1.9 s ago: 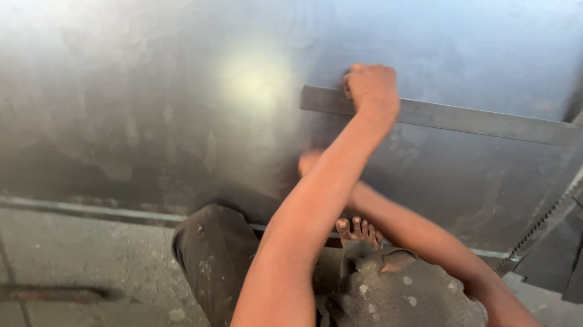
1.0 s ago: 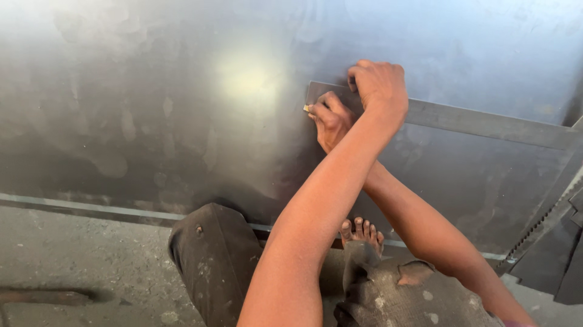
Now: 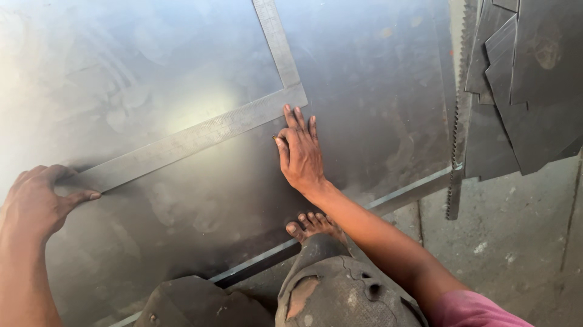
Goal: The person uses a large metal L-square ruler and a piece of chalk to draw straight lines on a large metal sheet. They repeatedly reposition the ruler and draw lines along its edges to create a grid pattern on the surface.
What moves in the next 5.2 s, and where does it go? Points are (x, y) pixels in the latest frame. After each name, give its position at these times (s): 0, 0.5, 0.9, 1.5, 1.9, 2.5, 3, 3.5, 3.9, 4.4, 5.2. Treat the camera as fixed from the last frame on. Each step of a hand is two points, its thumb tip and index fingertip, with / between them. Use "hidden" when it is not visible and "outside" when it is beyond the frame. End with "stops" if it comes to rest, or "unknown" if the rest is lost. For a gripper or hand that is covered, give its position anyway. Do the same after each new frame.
metal L-square ruler: (202, 136) (213, 130) (215, 130) (204, 139) (214, 129) (219, 126) (226, 127) (218, 129) (223, 129) (228, 138) (104, 197)
small yellow chalk piece: (274, 145) (302, 146) (301, 147) (300, 148) (299, 149) (210, 152) (209, 152) (207, 152) (212, 157) (217, 162) (199, 166)
left hand: (100, 195)/(68, 178) (104, 190)/(79, 167) (104, 194)/(77, 169) (92, 203)/(63, 187) (112, 188)/(90, 163) (127, 183)/(103, 162) (136, 181)/(110, 159) (131, 185)/(107, 166) (134, 184)/(109, 164) (137, 191)/(115, 170) (4, 252)/outside
right hand: (280, 139)/(283, 139) (305, 150)/(305, 144) (292, 132)/(293, 130) (293, 146)/(293, 143) (294, 153)/(292, 144) (212, 155)/(207, 149) (250, 199)/(251, 197) (215, 157)/(210, 152) (239, 193)/(238, 186) (237, 178)/(232, 180) (199, 190)/(204, 188)

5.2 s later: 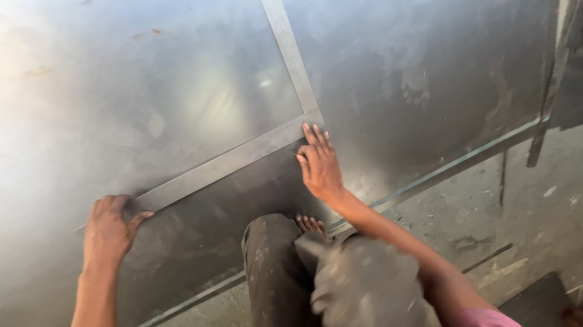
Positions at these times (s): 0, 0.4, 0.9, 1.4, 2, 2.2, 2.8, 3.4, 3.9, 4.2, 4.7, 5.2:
metal L-square ruler: (223, 164) (229, 144) (238, 126) (244, 126) (241, 127) (241, 128) (242, 124) (242, 126) (245, 122) (255, 119) (265, 117) (268, 116)
small yellow chalk piece: (298, 133) (291, 135) (276, 141) (259, 148) (273, 141) (269, 141) (265, 141) (261, 140) (264, 133) (246, 200) (157, 190) (201, 173)
left hand: (152, 213)/(130, 198) (146, 199)/(121, 184) (153, 183)/(130, 163) (170, 182)/(144, 169) (170, 181)/(144, 168) (170, 183)/(145, 172) (170, 179)/(144, 162) (173, 181)/(147, 166) (175, 175)/(151, 161) (171, 154)/(160, 148) (204, 145)/(198, 131) (205, 139)/(202, 129)
right hand: (302, 154)/(305, 152) (295, 137)/(296, 135) (292, 126)/(294, 125) (258, 152)/(255, 146) (271, 143)/(269, 137) (266, 144)/(265, 139) (280, 160)/(280, 160) (265, 140)/(265, 140) (273, 144)/(273, 143) (250, 202)/(244, 197) (156, 194)/(154, 189) (196, 194)/(194, 191)

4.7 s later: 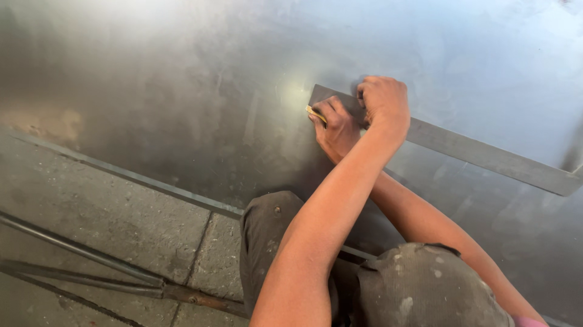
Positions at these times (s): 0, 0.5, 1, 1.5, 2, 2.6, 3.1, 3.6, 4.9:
metal L-square ruler: (451, 144) (453, 144) (389, 129) (385, 131) (393, 131) (398, 133) (403, 132) (403, 133) (354, 103)
small yellow chalk piece: (315, 114) (359, 135) (401, 155) (441, 175) (410, 164) (420, 155) (418, 154) (427, 161) hidden
left hand: (370, 117)/(378, 104) (375, 114)/(380, 105) (301, 111)/(298, 81) (277, 106)/(274, 74) (305, 112)/(303, 83) (311, 116)/(306, 88) (313, 116)/(309, 87) (313, 116)/(309, 89) (263, 88)/(269, 52)
right hand: (311, 115)/(315, 110) (317, 146)/(317, 142) (445, 166)/(448, 165) (446, 180)/(445, 180) (410, 170)/(416, 165) (423, 160)/(425, 159) (421, 160)/(424, 160) (420, 162)/(426, 158) (451, 90)/(457, 89)

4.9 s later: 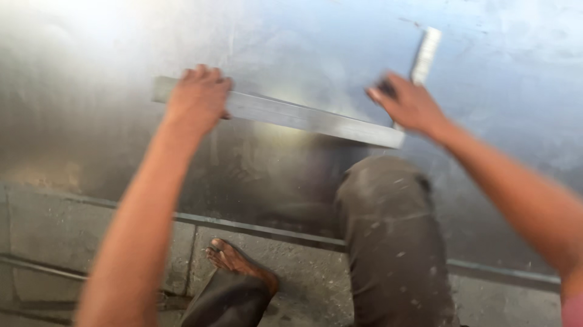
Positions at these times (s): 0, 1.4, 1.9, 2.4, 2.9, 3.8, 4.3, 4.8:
metal L-square ruler: (301, 118) (300, 127) (316, 129) (311, 128) stops
small yellow chalk piece: hidden hidden (323, 159) (300, 144) (297, 139) (298, 142) (305, 147) hidden
left hand: (225, 118)/(225, 90) (208, 122)/(205, 101) (223, 124)/(221, 101) (232, 128)/(231, 104) stops
right hand: (373, 96)/(381, 94) (343, 151)/(344, 152) (316, 160)/(319, 154) (296, 144)/(298, 138) (301, 143)/(302, 143) (301, 146)/(301, 144) (300, 155)/(302, 151) (298, 166)/(300, 164)

